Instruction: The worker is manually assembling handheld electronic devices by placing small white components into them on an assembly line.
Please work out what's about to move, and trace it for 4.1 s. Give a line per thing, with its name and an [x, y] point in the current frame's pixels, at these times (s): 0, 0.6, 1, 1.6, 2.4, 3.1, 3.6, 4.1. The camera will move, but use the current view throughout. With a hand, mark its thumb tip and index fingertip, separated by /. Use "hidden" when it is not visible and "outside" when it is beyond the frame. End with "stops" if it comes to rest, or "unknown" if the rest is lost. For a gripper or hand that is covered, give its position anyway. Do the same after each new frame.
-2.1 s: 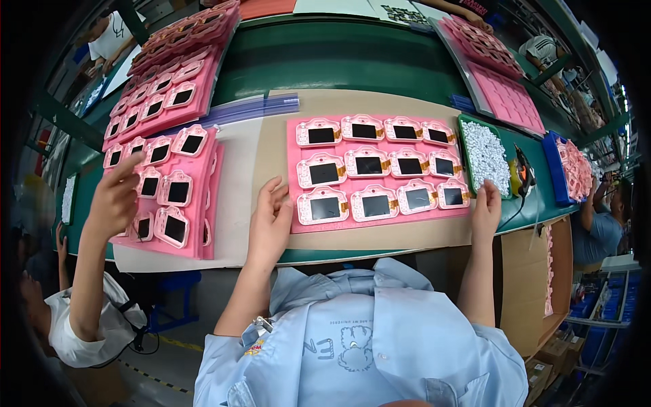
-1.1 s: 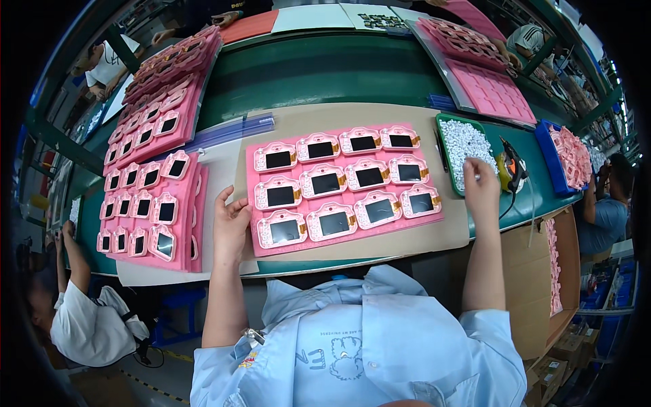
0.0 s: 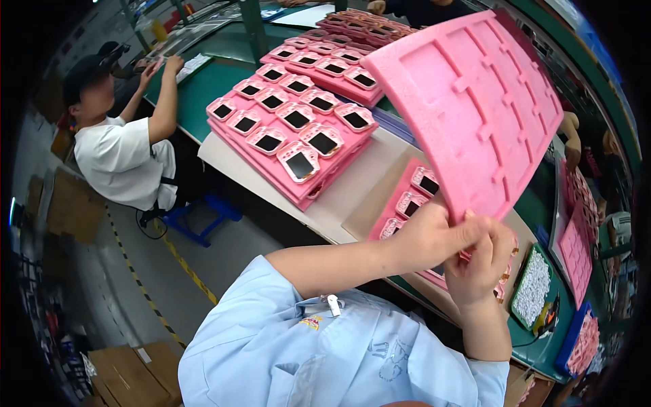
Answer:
pink foam tray of device shells: [427, 216] [427, 216] [427, 216] [427, 216] [450, 230] [448, 233] [453, 221] [451, 203]
empty pink foam tray: [476, 112] [156, 91] [157, 132] [169, 126] [200, 102] stops
left hand: [475, 226]/[472, 188] [163, 135]/[168, 124] [161, 131]/[168, 122] [183, 120]/[193, 117] [405, 199]/[407, 186] [402, 197]/[396, 176] [395, 189]/[389, 159] [388, 214]/[387, 183]
right hand: [464, 235]/[475, 213] [467, 245]/[473, 224] [478, 255]/[484, 236] [486, 267]/[494, 250] [522, 281]/[521, 278] [516, 264]/[510, 261] [520, 267]/[516, 261] [518, 277]/[513, 270]

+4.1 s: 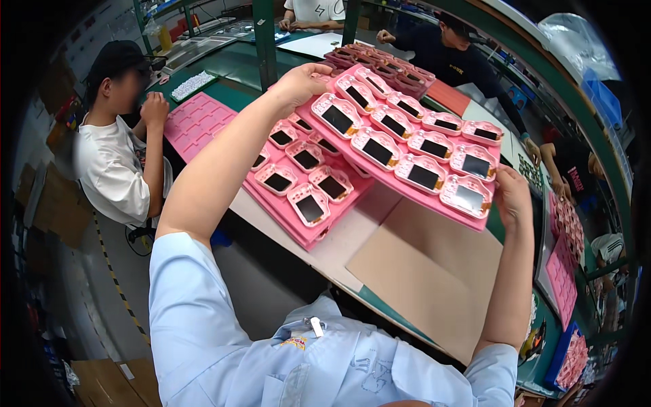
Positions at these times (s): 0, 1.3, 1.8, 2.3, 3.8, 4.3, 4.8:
pink foam tray of device shells: [411, 138] [327, 67] stops
stack of pink foam trays with device shells: [303, 173] [303, 173] [303, 173] [303, 173] [303, 173] [303, 173] [250, 106]
left hand: [327, 84]/[328, 69] [221, 9]/[227, 8] [181, 173]/[190, 192] unknown
right hand: [487, 166]/[480, 163] [273, 24]/[270, 26] [290, 193]/[288, 190] [405, 357]/[399, 349] [300, 231]/[298, 227] [280, 157]/[282, 158] [295, 146]/[291, 146]

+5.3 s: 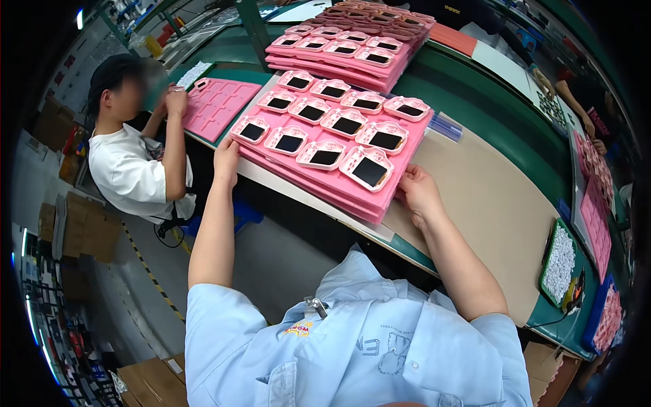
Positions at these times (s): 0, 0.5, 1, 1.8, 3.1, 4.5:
stack of pink foam trays with device shells: [331, 132] [395, 152] [416, 169] [420, 161] [413, 155] [413, 155]
handful of small white buttons: hidden hidden hidden hidden [541, 191] [419, 150]
left hand: [235, 140]/[239, 133] [286, 141]/[289, 134] [301, 143]/[306, 137] [325, 110]/[339, 108] [312, 99]/[324, 91] [420, 135]/[429, 140]
right hand: [396, 174]/[393, 166] [462, 199]/[463, 190] [500, 220]/[490, 212] [525, 208]/[518, 202] [538, 181]/[538, 193] [406, 131]/[410, 132]

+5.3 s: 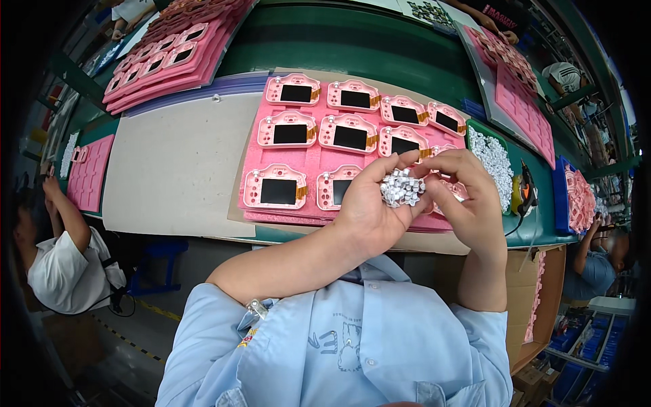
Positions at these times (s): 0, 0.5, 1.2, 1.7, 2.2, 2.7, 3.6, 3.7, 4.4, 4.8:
handful of small white buttons: [402, 188] [404, 188] [404, 189] [408, 197] [410, 205] [406, 205] stops
small white button piece: hidden hidden [434, 169] [464, 153] [470, 129] [434, 106] [429, 108] stops
left hand: [396, 159]/[415, 154] [397, 160]/[416, 156] [399, 163]/[418, 159] [406, 170]/[423, 166] [411, 179]/[428, 177] [407, 177]/[422, 175] [399, 176]/[416, 172] [399, 176]/[416, 172] [407, 174]/[427, 168] [405, 173]/[427, 170]
right hand: [434, 180]/[431, 165] [419, 187]/[416, 169] [434, 177]/[431, 166] [459, 160]/[456, 149] [472, 135]/[467, 132] [444, 110]/[445, 106] [449, 130]/[447, 127] [450, 131]/[448, 127] [434, 201]/[433, 184] [450, 182]/[447, 170]

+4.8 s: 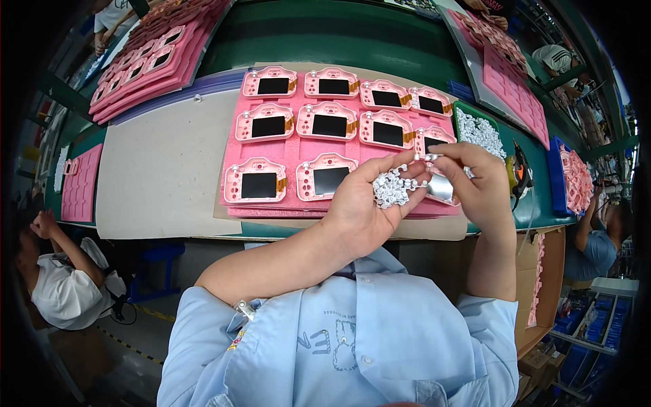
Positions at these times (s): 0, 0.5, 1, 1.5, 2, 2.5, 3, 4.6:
handful of small white buttons: [392, 188] [390, 193] [385, 194] [383, 195] [392, 193] [397, 206] [392, 235] hidden
small white button piece: [428, 158] [425, 137] [420, 134] stops
small white button piece: hidden hidden hidden hidden [424, 190] [436, 187] [450, 179] [421, 169]
left hand: [389, 159]/[413, 155] [387, 163]/[409, 159] [381, 165]/[403, 161] [381, 166]/[402, 162] [388, 164]/[414, 160] [398, 176]/[425, 174] [399, 208]/[420, 209] unknown
right hand: [439, 166]/[435, 153] [435, 145]/[436, 141] [428, 145]/[430, 141] [424, 148]/[424, 143] [427, 199]/[426, 180] [439, 201]/[435, 184] [452, 186]/[450, 172] [428, 183]/[426, 173]

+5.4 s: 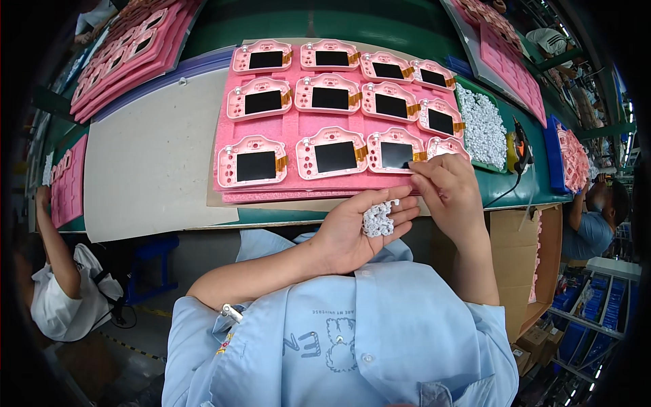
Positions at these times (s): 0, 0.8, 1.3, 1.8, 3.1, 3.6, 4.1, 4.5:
handful of small white buttons: [378, 219] [375, 225] [372, 225] [367, 226] stops
small white button piece: hidden hidden [388, 224] [380, 151] [371, 139] stops
small white button piece: hidden hidden hidden hidden hidden [395, 202] [387, 213] [420, 168]
left hand: [386, 192]/[410, 192] [382, 196]/[403, 199] [374, 198]/[394, 199] [373, 196]/[394, 200] [370, 198]/[387, 200] [375, 196]/[396, 198] stops
right hand: [417, 179]/[415, 170] [390, 241]/[390, 225] [390, 231]/[389, 218] [387, 159]/[387, 150] [380, 239]/[375, 222] [400, 212]/[391, 194] [394, 221]/[388, 200] [420, 177]/[418, 160]

